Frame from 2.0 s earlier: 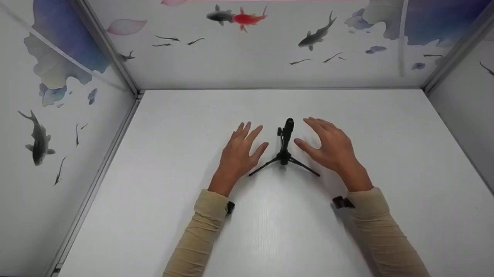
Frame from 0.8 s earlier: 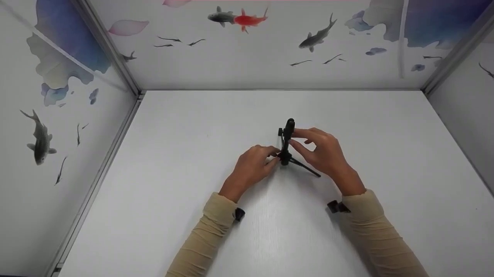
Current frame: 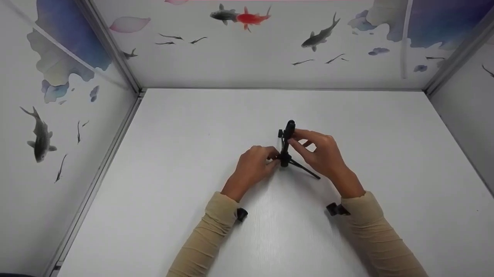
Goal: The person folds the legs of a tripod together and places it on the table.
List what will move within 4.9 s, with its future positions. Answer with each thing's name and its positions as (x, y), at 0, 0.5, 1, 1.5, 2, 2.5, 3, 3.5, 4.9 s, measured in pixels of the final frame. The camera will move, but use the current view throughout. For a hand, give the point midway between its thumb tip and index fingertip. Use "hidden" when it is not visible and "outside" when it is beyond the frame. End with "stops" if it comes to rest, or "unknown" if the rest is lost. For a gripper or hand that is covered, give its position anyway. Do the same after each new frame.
left hand: (283, 160) (284, 159) (285, 159) (286, 158) (286, 158) (286, 158) (288, 155) (287, 154) (289, 150)

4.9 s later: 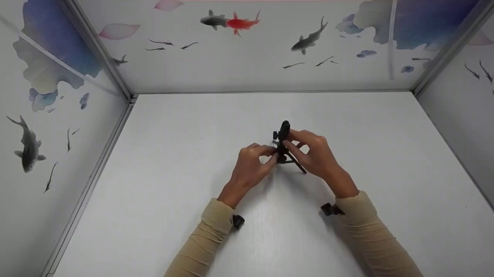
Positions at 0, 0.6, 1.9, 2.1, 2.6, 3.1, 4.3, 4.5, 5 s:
right hand: (286, 139) (286, 140) (287, 140) (287, 140) (287, 140) (287, 140) (294, 153) (288, 160) (287, 160)

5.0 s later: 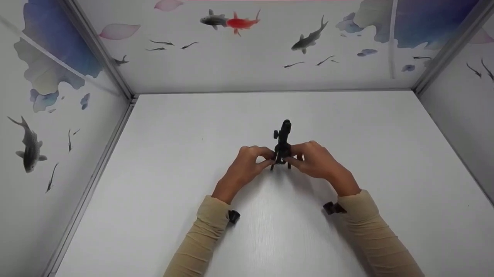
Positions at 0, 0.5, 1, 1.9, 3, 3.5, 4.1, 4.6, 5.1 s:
right hand: (287, 160) (286, 160) (285, 159) (289, 164) (287, 165) (286, 166) (284, 168) (282, 171) (291, 162)

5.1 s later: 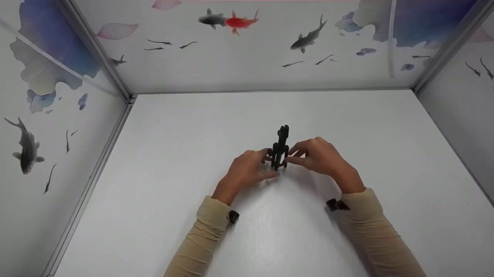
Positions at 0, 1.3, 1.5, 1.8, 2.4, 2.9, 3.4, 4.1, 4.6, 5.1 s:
black mini tripod: (280, 148) (279, 149) (279, 149) (279, 149) (279, 149) (279, 149) (279, 149) (280, 150) (276, 148) (271, 142)
left hand: (280, 166) (278, 167) (279, 167) (279, 166) (279, 167) (280, 166) (282, 148) (283, 138) (276, 136) (261, 132)

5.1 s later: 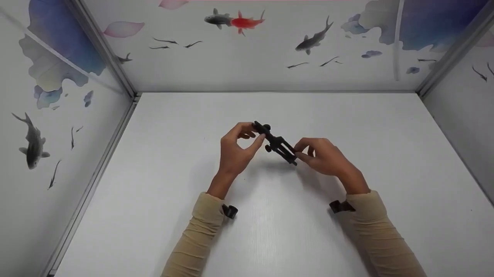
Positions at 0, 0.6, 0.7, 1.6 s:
black mini tripod: (275, 142) (274, 150) (274, 151) (275, 159)
left hand: (265, 133) (257, 148) (257, 150) (256, 161)

